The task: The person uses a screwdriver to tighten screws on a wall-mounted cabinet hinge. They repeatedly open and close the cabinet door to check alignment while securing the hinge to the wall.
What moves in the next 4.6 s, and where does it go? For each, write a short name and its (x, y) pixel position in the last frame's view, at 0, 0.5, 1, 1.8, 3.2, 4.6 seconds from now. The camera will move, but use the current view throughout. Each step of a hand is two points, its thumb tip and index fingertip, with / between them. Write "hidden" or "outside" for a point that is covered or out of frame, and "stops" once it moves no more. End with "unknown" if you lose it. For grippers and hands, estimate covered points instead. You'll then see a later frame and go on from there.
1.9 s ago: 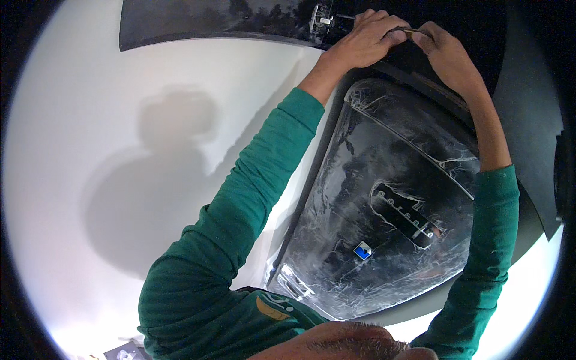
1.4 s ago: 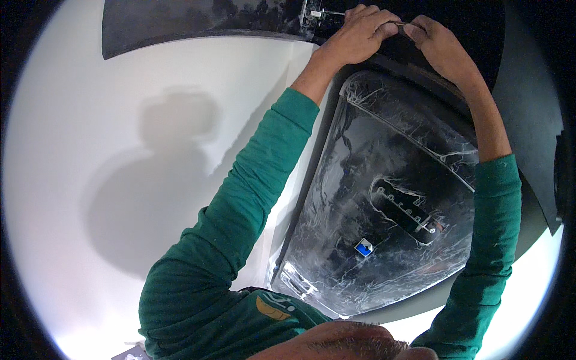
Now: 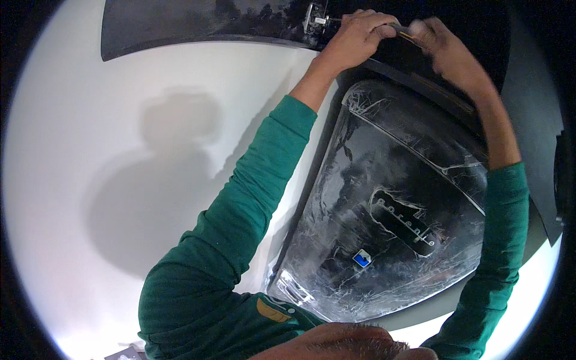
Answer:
left hand: (394, 34)/(395, 22) (391, 30)/(392, 22) (393, 37)/(390, 19) outside outside outside
right hand: (411, 27)/(417, 31) (419, 39)/(414, 17) (429, 41)/(413, 12) outside outside outside

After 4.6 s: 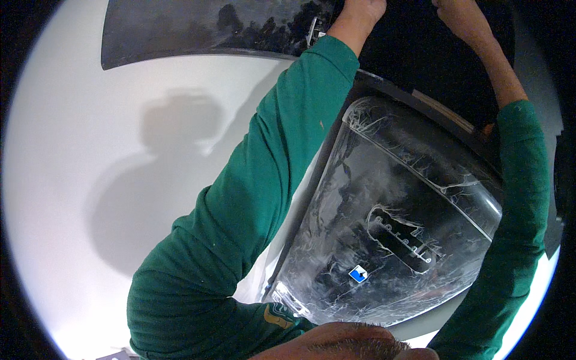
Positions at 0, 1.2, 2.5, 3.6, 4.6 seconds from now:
yellow and black screwdriver: hidden hidden hidden (308, 54) (378, 78)
black cabinet door: (209, 27) (209, 27) (209, 27) (190, 16) (195, 19)
left hand: outside outside outside (265, 48)/(246, 57) (260, 51)/(254, 60)
right hand: (438, 0)/outside outside/(427, 1) outside (296, 67)/(302, 65) (378, 91)/(370, 93)

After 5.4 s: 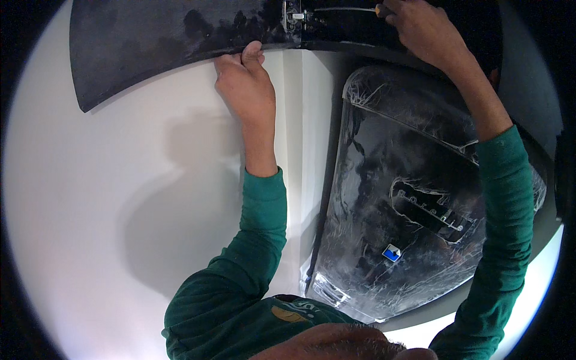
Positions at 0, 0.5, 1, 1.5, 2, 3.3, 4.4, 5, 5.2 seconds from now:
yellow and black screwdriver: (380, 11) (376, 9) (377, 17) (370, 9) hidden hidden (380, 22) (366, 23) (368, 23)
black cabinet door: (178, 31) (179, 30) (178, 31) (175, 40) (172, 41) (188, 32) (186, 37) (177, 38) (179, 36)
right hand: (397, 20)/(393, 15) (392, 14)/(386, 6) (374, 12)/(394, 22) (379, 6)/(394, 8) (379, 6)/outside (375, 1)/(398, 5) (388, 21)/(397, 22) (376, 23)/(390, 27) (378, 24)/(392, 27)

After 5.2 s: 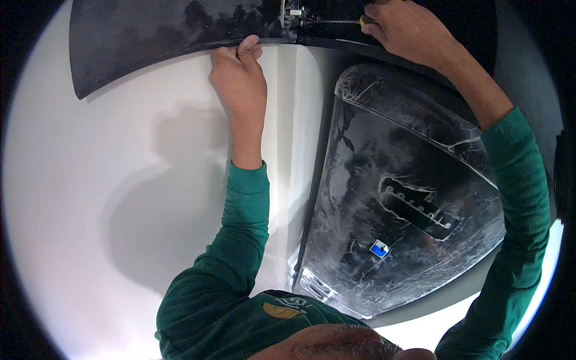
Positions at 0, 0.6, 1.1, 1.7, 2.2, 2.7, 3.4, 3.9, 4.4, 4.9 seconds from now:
yellow and black screwdriver: (364, 22) (354, 24) (364, 17) (366, 19) (363, 12) (367, 12) (368, 4) (360, 7) (371, 5) (360, 4)
black cabinet door: (176, 27) (179, 19) (181, 17) (181, 17) (179, 20) (177, 23) (180, 26) (174, 28) (180, 22) (183, 13)
right hand: (374, 24)/(388, 28) (375, 30)/(377, 26) (383, 28)/(386, 24) (383, 29)/(388, 27) (377, 16)/(375, 4) (383, 18)/(383, 8) (379, 11)/(384, 2) (367, 2)/(379, 3) (378, 6)/(391, 10) (366, 1)/(378, 4)

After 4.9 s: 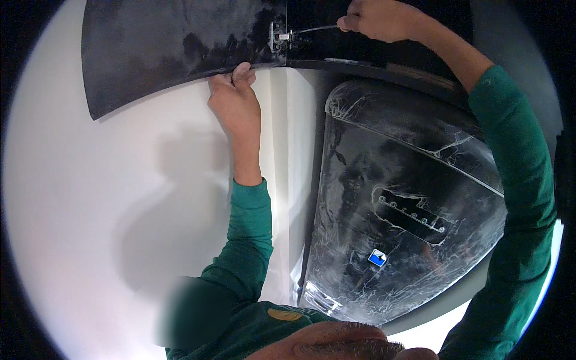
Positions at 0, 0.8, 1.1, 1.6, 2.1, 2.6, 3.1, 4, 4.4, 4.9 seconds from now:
yellow and black screwdriver: (341, 24) outside outside outside outside outside outside outside stops
black cabinet door: (182, 41) (185, 4) stops
left hand: (241, 67)/(237, 72) (234, 70)/(232, 76) (233, 68)/(229, 75) (230, 70)/(226, 75) (232, 68)/(226, 74) (232, 70)/(224, 71) (231, 71)/(225, 75) (230, 72)/(226, 76) (234, 70)/(230, 77) (233, 71)/(232, 78)
right hand: (346, 21)/(359, 22) outside outside outside outside outside outside outside outside outside

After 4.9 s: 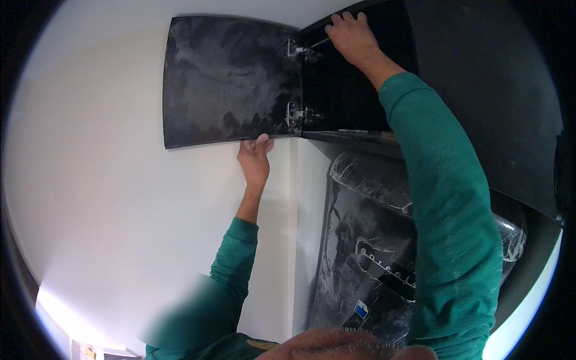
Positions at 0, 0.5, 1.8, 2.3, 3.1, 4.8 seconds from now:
black cabinet door: (231, 79) (231, 80) (230, 105) (229, 108) (228, 111) (230, 117)
right hand: (340, 36)/(338, 31) (339, 38)/(344, 33) (348, 48)/(355, 46) (348, 48)/(354, 47) (346, 48)/(342, 39) (346, 55)/(364, 61)

